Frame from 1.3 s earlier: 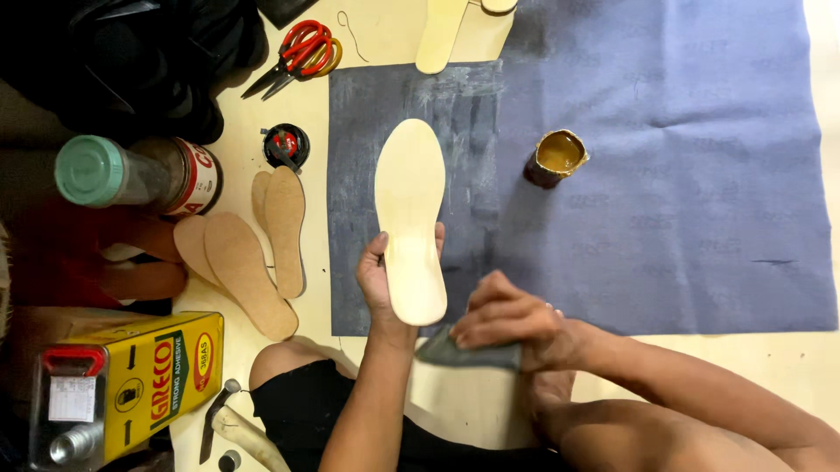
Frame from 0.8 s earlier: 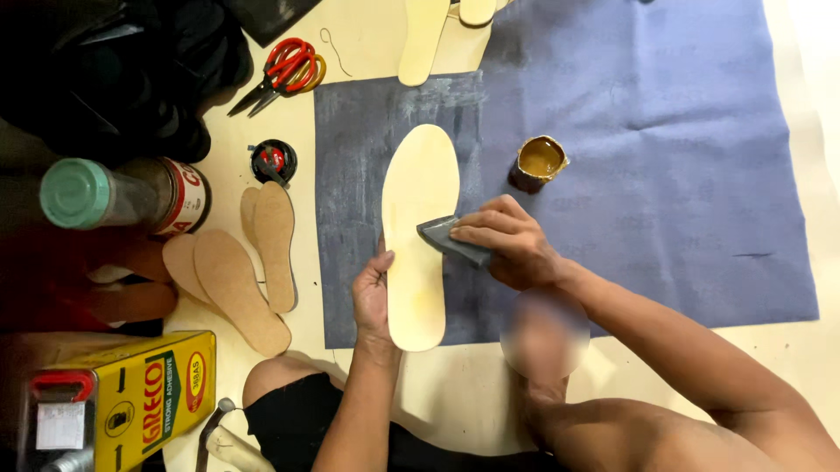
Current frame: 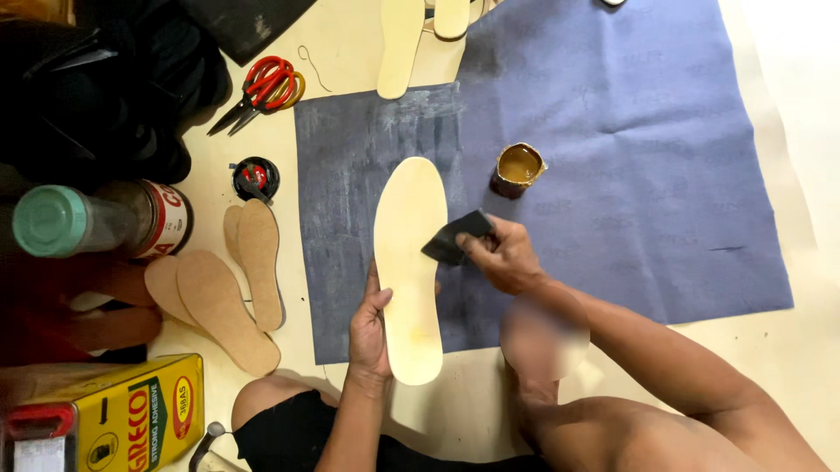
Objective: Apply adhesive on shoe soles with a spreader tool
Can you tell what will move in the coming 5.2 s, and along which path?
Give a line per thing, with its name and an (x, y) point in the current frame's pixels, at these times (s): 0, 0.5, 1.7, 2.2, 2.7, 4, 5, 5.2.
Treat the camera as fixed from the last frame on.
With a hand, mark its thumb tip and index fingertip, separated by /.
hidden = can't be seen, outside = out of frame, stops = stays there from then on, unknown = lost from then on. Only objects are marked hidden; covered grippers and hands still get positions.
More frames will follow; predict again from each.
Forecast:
cream shoe sole: (409, 269) (404, 275) (404, 266) (394, 258) (416, 273) (389, 244) (409, 322) (396, 314)
dark flat spreader: (455, 239) (442, 282) (432, 279) (425, 334) (427, 244) (425, 325) (442, 303) (435, 330)
left hand: (392, 295)/(384, 252) (382, 294)/(383, 259) (379, 276)/(374, 243) (373, 270)/(366, 236) (392, 281)/(414, 258) (364, 266)/(385, 235) (392, 337)/(394, 293) (339, 319)/(396, 273)
right hand: (463, 238)/(469, 248) (455, 283)/(440, 280) (449, 288)/(436, 287) (436, 339)/(423, 338) (431, 253)/(423, 244) (422, 331)/(415, 329) (446, 301)/(428, 293) (441, 316)/(425, 324)

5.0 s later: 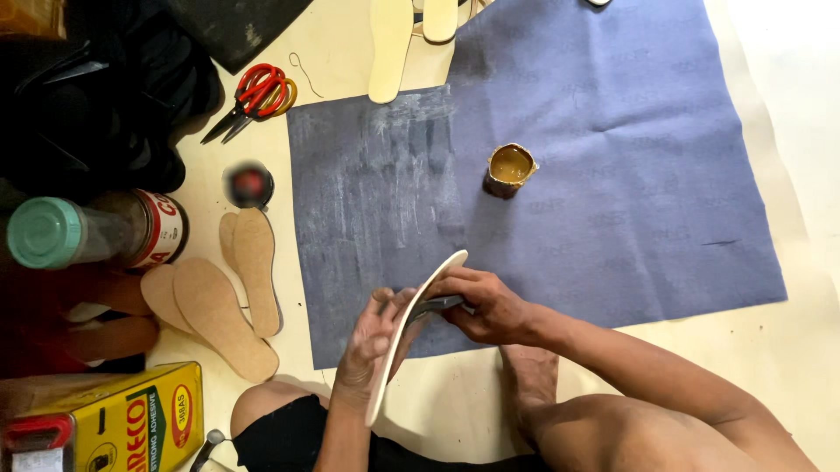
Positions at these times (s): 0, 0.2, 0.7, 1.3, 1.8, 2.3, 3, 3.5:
cream shoe sole: (404, 325) (392, 317) (412, 276) (407, 258) (389, 265) (349, 249) (366, 265) (437, 253)
dark flat spreader: (437, 305) (430, 333) (443, 293) (455, 267) (425, 252) (435, 364) (453, 288) (470, 259)
left hand: (388, 341)/(389, 297) (335, 325)/(391, 277) (353, 295)/(386, 267) (390, 263)/(376, 246) (365, 273)/(394, 240) (322, 251)/(347, 218) (321, 253)/(382, 228) (374, 266)/(417, 256)
right hand: (441, 304)/(423, 296) (436, 319)/(420, 326) (444, 295)/(437, 288) (457, 262)/(455, 265) (424, 257)/(413, 244) (447, 346)/(417, 362) (469, 295)/(451, 291) (485, 262)/(463, 260)

